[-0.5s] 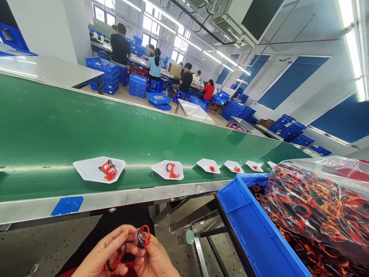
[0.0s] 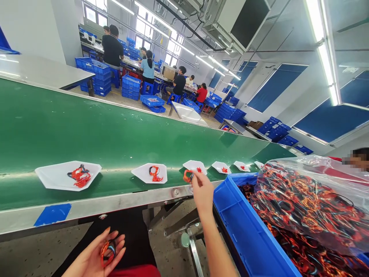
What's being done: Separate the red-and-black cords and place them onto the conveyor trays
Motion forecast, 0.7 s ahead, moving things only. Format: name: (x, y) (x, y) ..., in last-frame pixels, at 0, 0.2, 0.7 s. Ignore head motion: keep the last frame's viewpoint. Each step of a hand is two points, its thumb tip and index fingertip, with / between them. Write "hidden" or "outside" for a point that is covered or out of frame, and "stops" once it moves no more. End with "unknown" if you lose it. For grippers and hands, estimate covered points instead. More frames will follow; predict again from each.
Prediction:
red-and-black coiled cord: (188, 176) (191, 169) (184, 167)
red-and-black coiled cord: (108, 251) (111, 249) (122, 242)
left hand: (115, 232)/(117, 231) (115, 229)/(121, 226) (106, 226)/(127, 225)
right hand: (194, 175)/(190, 170) (197, 169)/(195, 164) (127, 239)/(124, 248)

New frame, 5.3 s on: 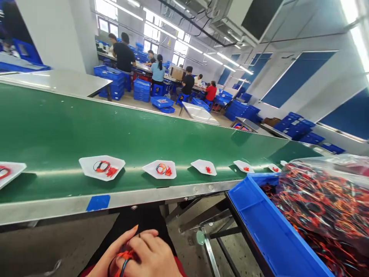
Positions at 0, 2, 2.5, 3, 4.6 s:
bunch of red-and-black cords: (123, 262) hidden hidden (131, 260) (130, 255)
red-and-black coiled cord: hidden (171, 217) (170, 198) (147, 168) (147, 168)
right hand: outside/(117, 263) (182, 218)/(173, 219) (174, 199)/(171, 201) (156, 238)/(155, 230) (189, 174)/(187, 170)

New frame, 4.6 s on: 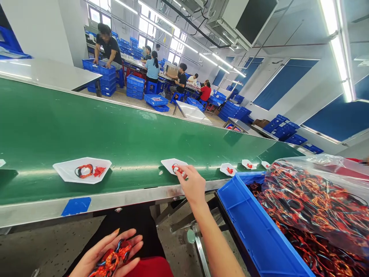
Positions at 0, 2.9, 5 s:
red-and-black coiled cord: (179, 170) (109, 167) (109, 167)
red-and-black coiled cord: hidden (194, 173) (155, 172)
left hand: (125, 238)/(128, 230) (132, 238)/(135, 233) unknown
right hand: (178, 174)/(176, 169) (193, 177)/(198, 162) (206, 165)/(204, 164)

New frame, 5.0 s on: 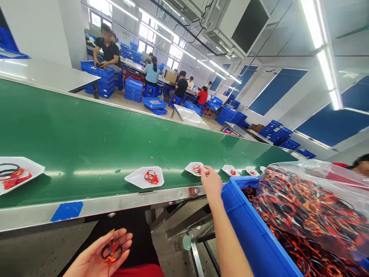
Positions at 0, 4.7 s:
red-and-black coiled cord: (199, 169) (101, 169)
right hand: (201, 169)/(200, 168) outside/(100, 250)

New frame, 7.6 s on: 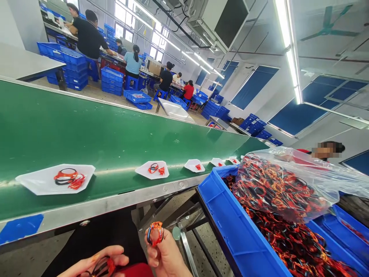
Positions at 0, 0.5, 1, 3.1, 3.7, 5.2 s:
bunch of red-and-black cords: hidden hidden hidden (98, 276) outside hidden
red-and-black coiled cord: (155, 233) (160, 220) (181, 166) stops
red-and-black coiled cord: hidden hidden hidden (188, 167) (180, 169) (180, 169)
red-and-black coiled cord: hidden hidden hidden hidden (126, 252) (135, 236)
right hand: (153, 230)/(149, 236) (157, 213)/(153, 221) (171, 187)/(169, 181) (189, 168)/(187, 165) (133, 245)/(132, 256) (133, 248)/(130, 253)

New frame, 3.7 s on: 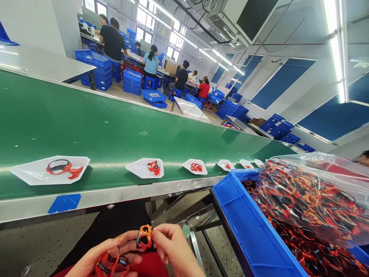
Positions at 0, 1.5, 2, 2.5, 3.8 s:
bunch of red-and-black cords: (111, 265) hidden hidden (116, 252) (111, 260)
red-and-black coiled cord: (145, 237) (152, 224) (156, 219) (201, 164) (201, 164)
right hand: (150, 232)/(149, 242) (150, 235)/(147, 239) (155, 226)/(152, 230) (192, 178)/(190, 173) (136, 251)/(138, 235)

